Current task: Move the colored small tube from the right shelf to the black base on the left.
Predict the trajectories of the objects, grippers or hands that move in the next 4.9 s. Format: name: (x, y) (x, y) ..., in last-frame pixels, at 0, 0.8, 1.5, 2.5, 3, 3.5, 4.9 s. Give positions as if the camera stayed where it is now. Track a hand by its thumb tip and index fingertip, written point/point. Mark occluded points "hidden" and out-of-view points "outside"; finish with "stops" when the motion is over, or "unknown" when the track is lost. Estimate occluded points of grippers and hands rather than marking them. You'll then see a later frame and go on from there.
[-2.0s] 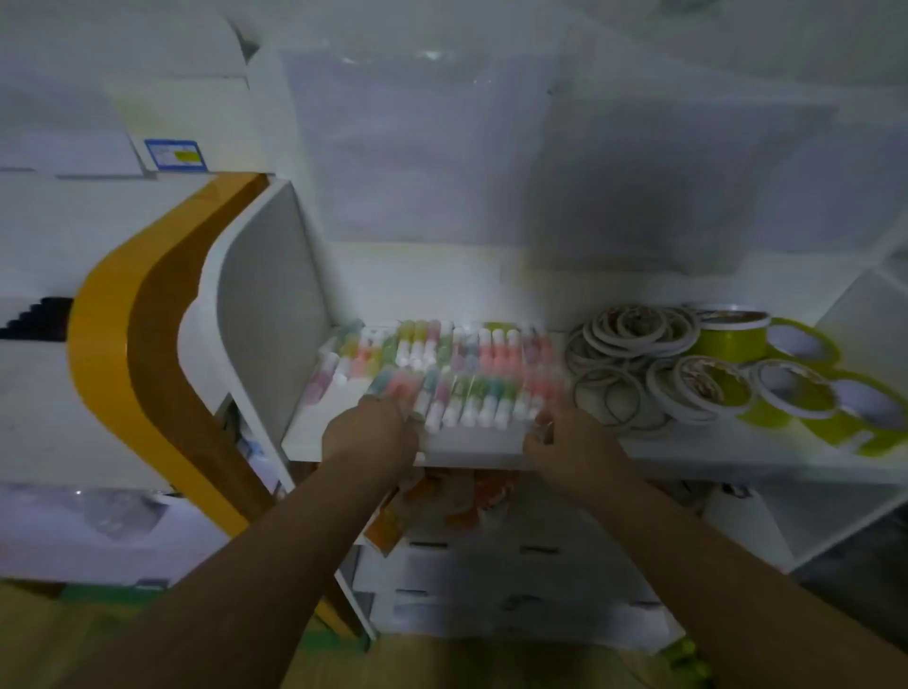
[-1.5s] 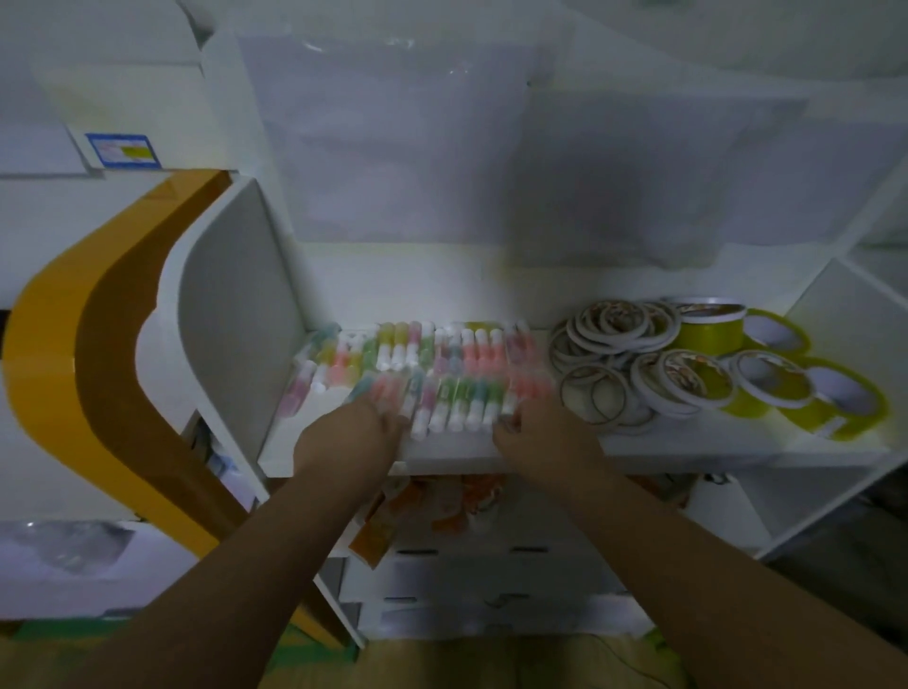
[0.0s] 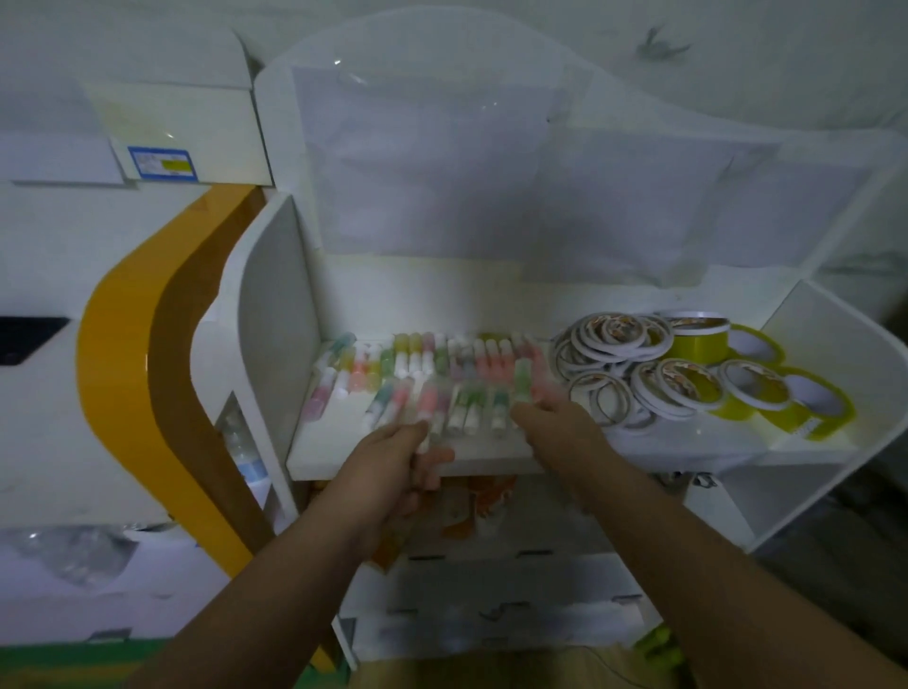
pink tube with white end: (427, 412) (136, 592) outside outside stops
green tube with white end: (522, 384) (245, 539) outside outside outside outside outside
left hand: (424, 420)/(433, 428) (159, 610)/(188, 608) outside outside outside outside outside
right hand: (510, 408)/(525, 427) (253, 582)/(229, 591) outside outside outside outside outside

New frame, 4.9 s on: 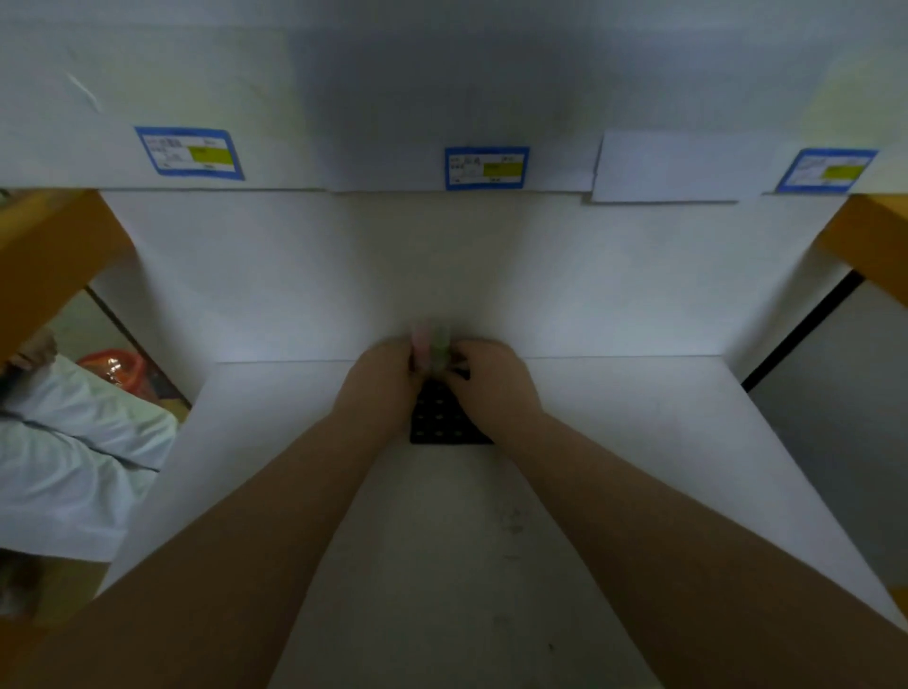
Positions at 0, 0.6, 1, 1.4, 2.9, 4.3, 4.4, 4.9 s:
left hand: (427, 359)/(424, 352) (527, 454)/(510, 402) outside outside outside outside outside outside
right hand: (444, 370)/(444, 369) (606, 467)/(621, 433) outside outside outside outside outside outside

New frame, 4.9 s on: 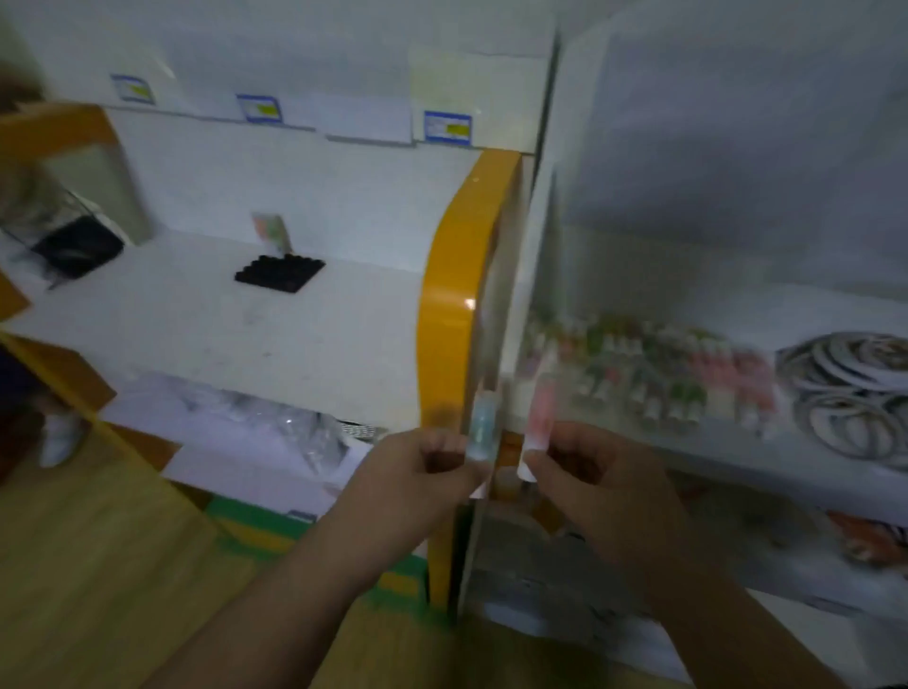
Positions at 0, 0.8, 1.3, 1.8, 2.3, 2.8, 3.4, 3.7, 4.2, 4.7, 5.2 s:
teal tube with white end: (482, 433) (240, 309) (236, 241) (248, 230) (257, 236) stops
pink tube with white end: (538, 426) (285, 299) (267, 246) (274, 231) (273, 230) (273, 238) stops
left hand: (491, 459)/(490, 477) (246, 331)/(245, 337) (241, 261)/(238, 260) (254, 242)/(248, 238) (256, 246)/(255, 246) (256, 246)/(256, 246) (253, 243)/(253, 244) (248, 254)/(246, 238) (257, 299)/(285, 283) (345, 499)/(383, 465) (581, 561)/(584, 533)
right hand: (529, 456)/(520, 455) (278, 316)/(279, 322) (260, 259)/(258, 259) (264, 230)/(273, 248) (265, 228)/(275, 245) (264, 243)/(274, 254) (266, 247)/(267, 258) (269, 251)/(279, 252) (284, 318)/(313, 302) (392, 542)/(442, 507) outside/(717, 649)

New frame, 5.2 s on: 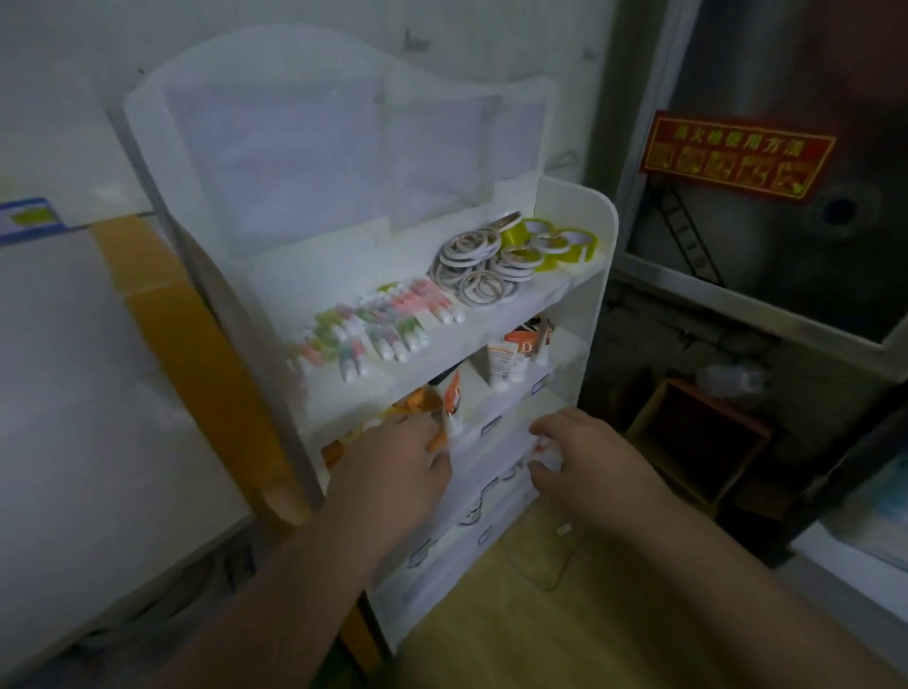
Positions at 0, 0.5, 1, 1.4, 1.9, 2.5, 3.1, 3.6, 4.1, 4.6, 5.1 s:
green tube with white end: hidden hidden hidden hidden (399, 304) (402, 325) (258, 544) outside outside outside outside
green tube with white end: (416, 332) (416, 332) (416, 332) (416, 332) (415, 325) (425, 318) (314, 476) (24, 584) outside outside outside
left hand: (446, 442)/(434, 431) (423, 337)/(414, 337) (417, 319)/(399, 310) (421, 322)/(390, 294) (408, 304)/(392, 308) (414, 329)/(397, 332) (281, 567)/(270, 579) outside outside outside outside
right hand: (524, 455)/(523, 416) (485, 345)/(484, 325) (463, 316)/(456, 306) (455, 317)/(447, 308) (434, 317)/(429, 321) (440, 322)/(439, 317) (323, 506)/(319, 510) outside outside outside outside

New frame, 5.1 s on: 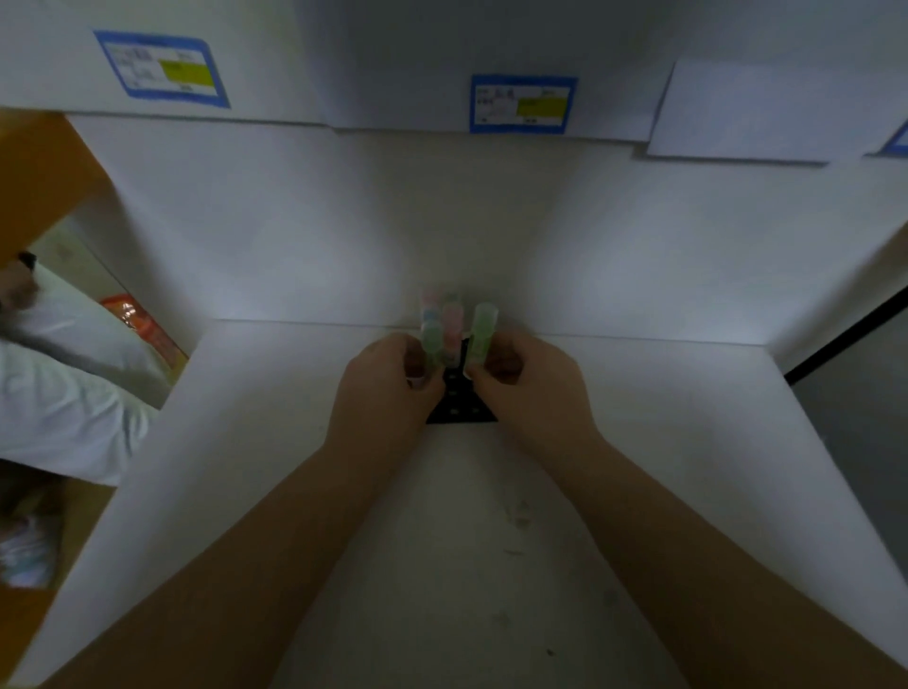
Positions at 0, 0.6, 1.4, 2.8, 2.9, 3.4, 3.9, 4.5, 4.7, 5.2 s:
green tube with white end: (481, 340) (454, 347) (457, 348) hidden hidden hidden hidden hidden hidden hidden
left hand: (440, 367)/(424, 363) (436, 368)/(428, 367) (442, 372)/(423, 360) outside outside outside outside outside outside outside
right hand: (475, 362)/(479, 363) (455, 367)/(470, 383) (450, 378)/(460, 381) outside outside outside outside outside outside outside

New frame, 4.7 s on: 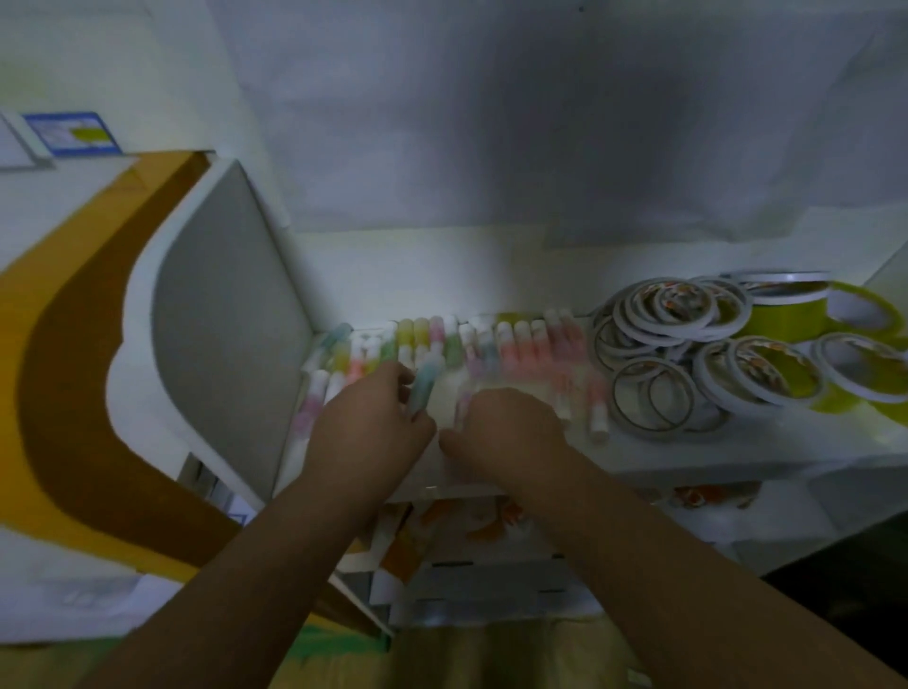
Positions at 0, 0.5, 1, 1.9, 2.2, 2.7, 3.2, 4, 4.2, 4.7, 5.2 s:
light blue tube with white end: (423, 385) (415, 402) (334, 524) outside outside outside outside outside outside outside outside
purple-pink tube with white end: (463, 408) (483, 382) (377, 509) outside outside outside outside outside outside outside outside
left hand: (425, 404)/(414, 369) (422, 421)/(408, 388) (370, 535)/(366, 528) outside outside outside outside outside outside outside outside
right hand: (440, 427)/(466, 428) (479, 402)/(496, 440) (396, 502)/(401, 523) outside outside outside outside outside outside outside outside

